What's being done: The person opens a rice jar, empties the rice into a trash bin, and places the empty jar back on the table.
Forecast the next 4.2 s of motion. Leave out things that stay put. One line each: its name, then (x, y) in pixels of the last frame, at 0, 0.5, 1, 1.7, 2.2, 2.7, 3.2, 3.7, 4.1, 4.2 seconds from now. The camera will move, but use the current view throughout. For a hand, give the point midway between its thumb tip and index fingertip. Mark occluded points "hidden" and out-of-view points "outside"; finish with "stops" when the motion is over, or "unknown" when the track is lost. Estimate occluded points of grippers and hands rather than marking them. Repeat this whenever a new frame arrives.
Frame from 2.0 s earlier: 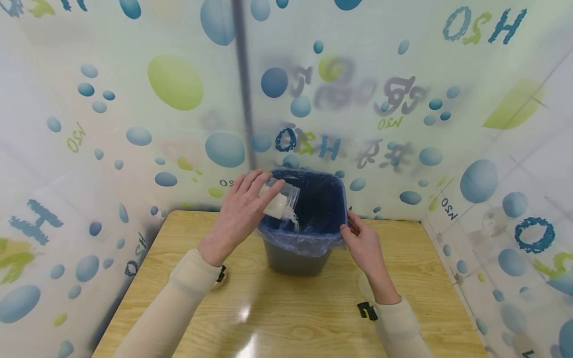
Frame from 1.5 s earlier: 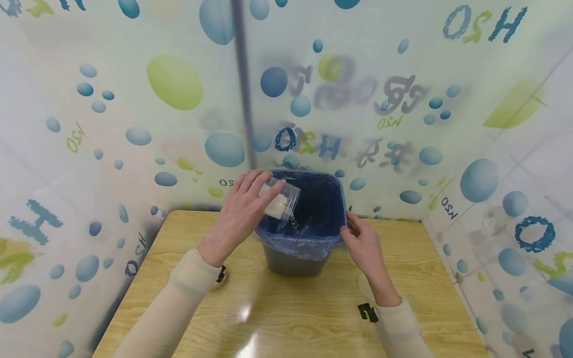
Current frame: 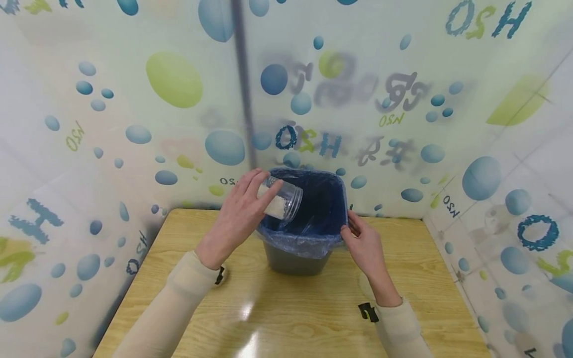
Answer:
clear plastic rice jar: (278, 197) (278, 197) (279, 197) (278, 197) (279, 198) (281, 199) (282, 198) (286, 201) stops

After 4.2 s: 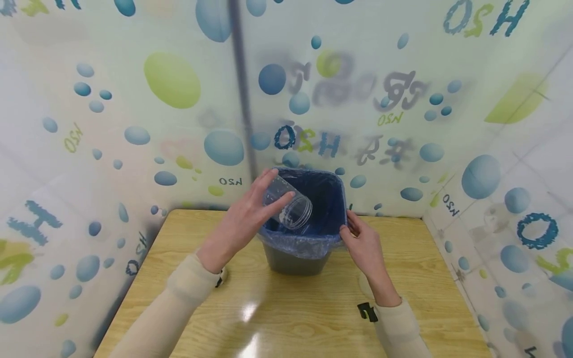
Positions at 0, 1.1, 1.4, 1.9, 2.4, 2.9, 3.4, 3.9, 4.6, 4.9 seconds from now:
clear plastic rice jar: (286, 203) (287, 201) (284, 199) (284, 202) (278, 198) (276, 195) (267, 198) (255, 208) (236, 216) (226, 225)
left hand: (268, 198) (269, 196) (270, 196) (269, 198) (264, 196) (266, 199) (259, 202) (244, 210) (228, 219) (224, 228)

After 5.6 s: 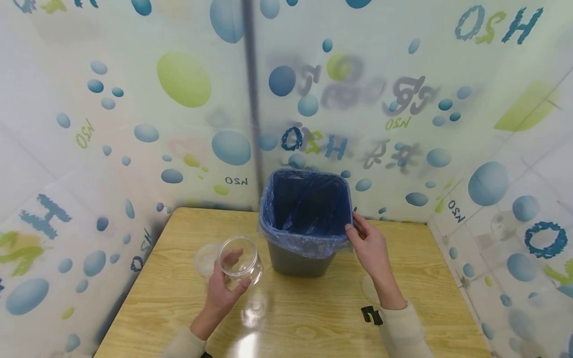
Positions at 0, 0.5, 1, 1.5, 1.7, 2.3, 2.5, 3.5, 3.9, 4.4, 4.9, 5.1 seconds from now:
clear plastic rice jar: (241, 263) (254, 268) (257, 275) (260, 281) (259, 281) (256, 283) (259, 287) stops
left hand: (239, 265) (248, 274) (250, 280) (250, 283) (249, 283) (247, 285) (241, 283) (203, 252) (192, 255) (200, 267) (209, 268) (209, 268)
right hand: (345, 218) (347, 220) (346, 219) (353, 220) (356, 222) (361, 224) (361, 224) (373, 238) (374, 246) (376, 251) stops

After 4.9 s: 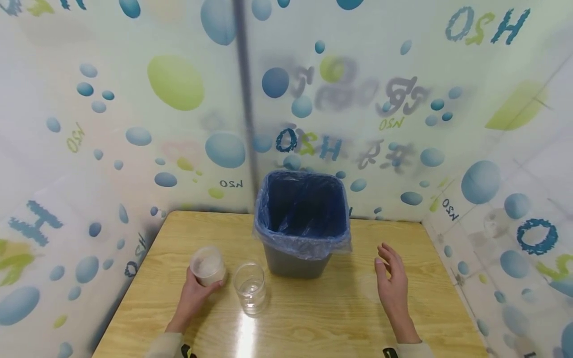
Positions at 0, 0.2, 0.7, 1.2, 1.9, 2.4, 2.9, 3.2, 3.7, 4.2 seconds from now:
clear plastic rice jar: (208, 268) (208, 268) (205, 265) (203, 253) (229, 246) (258, 249) (282, 254) (288, 253) (295, 254) (298, 258)
translucent jar lid: (206, 263) (206, 262) (203, 258) (201, 246) (231, 236) (268, 239) (295, 246) (305, 247) (313, 247) (315, 249)
left hand: (205, 272) (205, 271) (203, 267) (200, 255) (225, 248) (255, 250) (277, 255) (283, 256) (290, 255) (295, 257)
right hand: (374, 253) (374, 254) (376, 254) (376, 249) (376, 244) (366, 234) (331, 229) (312, 228) (302, 231) (299, 236)

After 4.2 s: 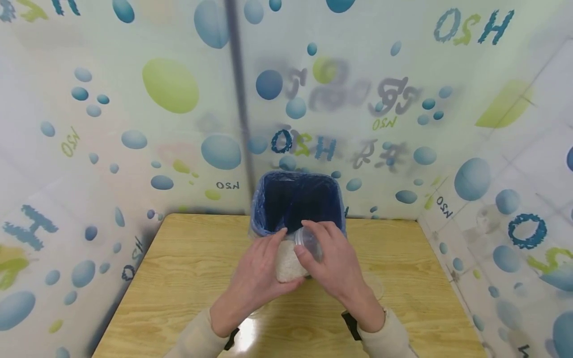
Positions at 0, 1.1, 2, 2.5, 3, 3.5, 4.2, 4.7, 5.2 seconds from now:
right hand: (294, 235) (294, 251) (302, 255) (303, 227) (297, 237) (301, 249) (305, 240) (300, 233) (299, 245)

